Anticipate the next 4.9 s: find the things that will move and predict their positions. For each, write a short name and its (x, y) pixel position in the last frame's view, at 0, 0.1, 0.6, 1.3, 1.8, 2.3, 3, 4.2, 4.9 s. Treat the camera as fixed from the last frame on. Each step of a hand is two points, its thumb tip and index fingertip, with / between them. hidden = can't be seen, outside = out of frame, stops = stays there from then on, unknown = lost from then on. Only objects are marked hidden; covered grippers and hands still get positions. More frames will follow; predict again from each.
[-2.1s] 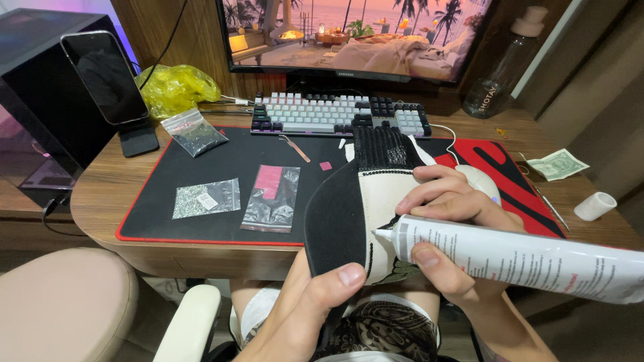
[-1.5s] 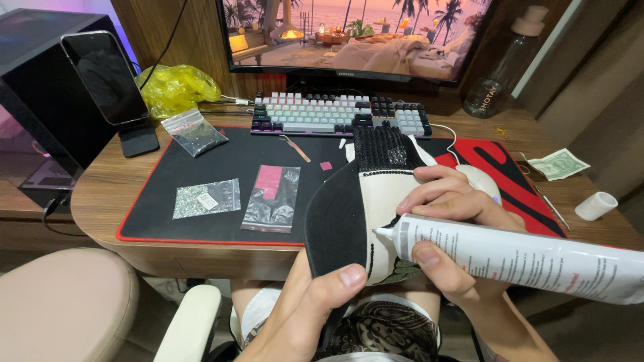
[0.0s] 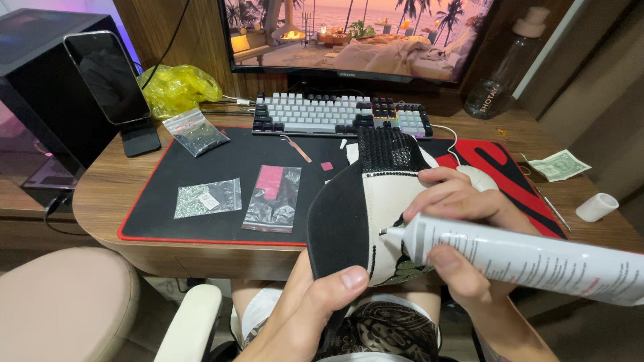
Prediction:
black and white trucker cap: (371, 210) (371, 210) (371, 211) (371, 211) (371, 211) (289, 177) (254, 162) (268, 167) (261, 166)
B-7000 glue tube: (527, 261) (528, 266) (527, 266) (528, 267) (527, 263) hidden (446, 165) (433, 191) (433, 191)
white rhinestone picker pen with pink end: hidden hidden hidden hidden hidden (394, 211) (394, 211) (384, 201) (381, 209)
left hand: (353, 277)/(357, 218) (354, 275)/(357, 214) (355, 274)/(359, 217) (355, 276)/(356, 218) (355, 274)/(355, 212) (243, 192)/(260, 159) (197, 168)/(232, 129) (218, 173)/(248, 135) (210, 168)/(242, 133)
right hand: (431, 245)/(437, 218) (430, 254)/(432, 228) (422, 257)/(423, 230) (417, 252)/(423, 228) (421, 242)/(435, 209) (506, 147)/(534, 125) (440, 160)/(460, 123) (380, 203)/(382, 203) (373, 212)/(368, 205)

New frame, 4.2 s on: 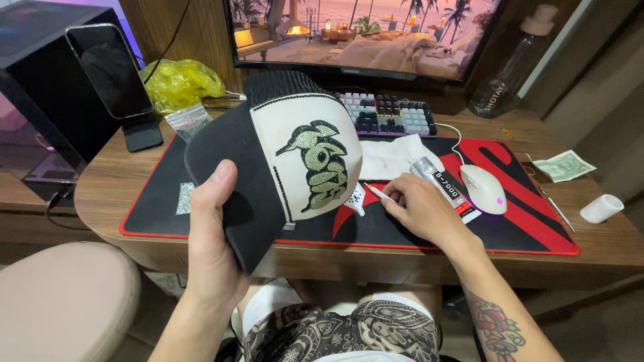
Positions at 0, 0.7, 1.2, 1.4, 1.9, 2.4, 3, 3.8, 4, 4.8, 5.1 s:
black and white trucker cap: (274, 164) (267, 163) (262, 161) (262, 161) (264, 161) (269, 162) (270, 164) (365, 204) stops
white rhinestone picker pen with pink end: (388, 199) (386, 207) (390, 187) (416, 153) (381, 154) (375, 151) (389, 149) (502, 250) (499, 252) (494, 252) (491, 252)
left hand: (224, 169)/(254, 131) (216, 164)/(248, 129) (207, 162)/(240, 124) (207, 161)/(240, 122) (210, 162)/(240, 124) (215, 162)/(247, 128) (218, 150)/(261, 129) (351, 256)/(357, 202) (357, 261)/(355, 201) (357, 260)/(362, 208) (356, 260)/(359, 208)
right hand: (384, 201)/(386, 202) (376, 210)/(372, 204) (397, 174)/(388, 158) (396, 163)/(386, 152) (363, 171)/(359, 170) (357, 172)/(355, 174) (366, 167)/(367, 166) (408, 234)/(414, 225) (404, 238)/(407, 229) (399, 238)/(403, 228) (398, 238)/(401, 229)

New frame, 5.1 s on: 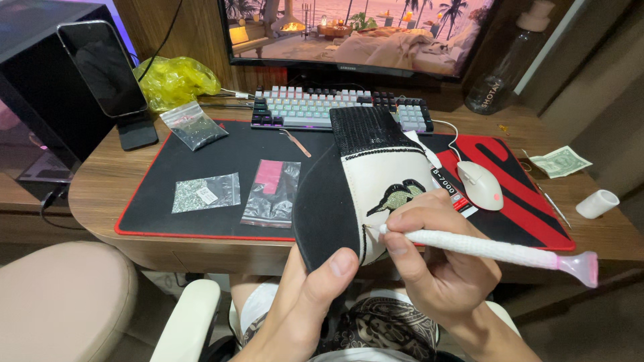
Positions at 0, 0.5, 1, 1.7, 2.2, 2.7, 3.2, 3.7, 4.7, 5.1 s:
black and white trucker cap: (359, 201) (358, 201) (358, 201) (246, 146) (241, 147) (252, 151) (258, 153) (276, 162) (345, 188) (345, 188)
white rhinestone picker pen with pink end: (483, 247) (478, 247) (476, 243) (429, 155) (377, 156) (365, 157) (365, 157) (418, 152) (448, 221) (446, 220)
left hand: (350, 257)/(354, 205) (348, 253)/(351, 197) (348, 251)/(351, 197) (198, 148)/(236, 121) (186, 145)/(221, 119) (202, 142)/(247, 120) (205, 143)/(252, 124) (235, 150)/(273, 132) (329, 230)/(342, 198) (332, 226)/(357, 193)
right hand: (392, 234)/(395, 226) (389, 233)/(396, 225) (388, 233)/(394, 224) (389, 164)/(388, 163) (354, 174)/(353, 171) (341, 180)/(341, 178) (341, 179)/(341, 177) (384, 161)/(381, 161) (378, 210)/(382, 205) (376, 210)/(379, 206)

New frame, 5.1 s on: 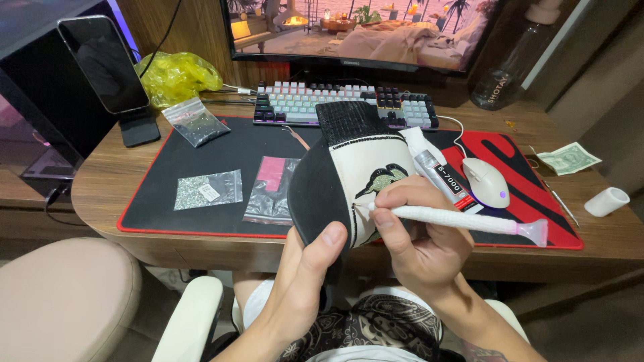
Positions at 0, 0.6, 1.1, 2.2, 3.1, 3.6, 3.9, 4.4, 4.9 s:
black and white trucker cap: (349, 186) (351, 188) (351, 187) (350, 187) (301, 182) (242, 158) (239, 156) (245, 157) (249, 158)
white rhinestone picker pen with pink end: (453, 219) (460, 220) (456, 220) (453, 215) (493, 150) (397, 155) (372, 146) (364, 146) (361, 147)
left hand: (336, 225)/(361, 191) (339, 229)/(360, 191) (342, 229)/(368, 189) (340, 229)/(360, 193) (222, 163)/(280, 145) (135, 152)/(194, 114) (133, 151)/(198, 112) (145, 152)/(204, 117) (149, 152)/(209, 114)
right hand: (381, 209)/(384, 205) (384, 210)/(390, 207) (381, 211)/(387, 206) (381, 208)/(383, 206) (448, 150)/(448, 154) (366, 168)/(366, 168) (345, 165)/(345, 166) (343, 166)/(342, 168) (340, 167)/(340, 170)

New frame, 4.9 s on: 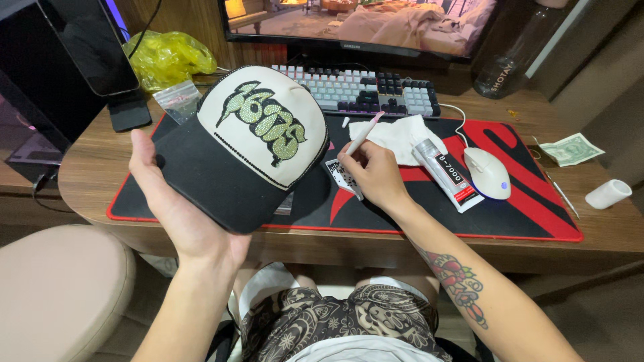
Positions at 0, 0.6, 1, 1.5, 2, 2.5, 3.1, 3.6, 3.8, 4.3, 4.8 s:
black and white trucker cap: (245, 147) (248, 149) (242, 147) (293, 163) (347, 180) stops
white rhinestone picker pen with pink end: (362, 136) (364, 135) (384, 135) (452, 165) (475, 238) (483, 232) (477, 230) (474, 228) (472, 227) (469, 226) (472, 221)
left hand: (136, 139)/(202, 98) (141, 140)/(204, 106) (144, 142)/(203, 105) (225, 160)/(270, 124) (309, 225)/(362, 186) (322, 247)/(333, 188) (322, 249)/(329, 182) (324, 243)/(332, 189) (322, 243)/(331, 187) (322, 241)/(332, 184) (321, 238)/(337, 182)
right hand: (341, 157)/(340, 160) (341, 155)/(341, 158) (354, 153)/(353, 153) (386, 174)/(387, 169) (386, 214)/(386, 206) (389, 210)/(394, 206) (385, 210)/(390, 206) (383, 208)/(386, 206) (382, 209)/(386, 205) (382, 208)/(384, 207) (384, 206)/(390, 203)

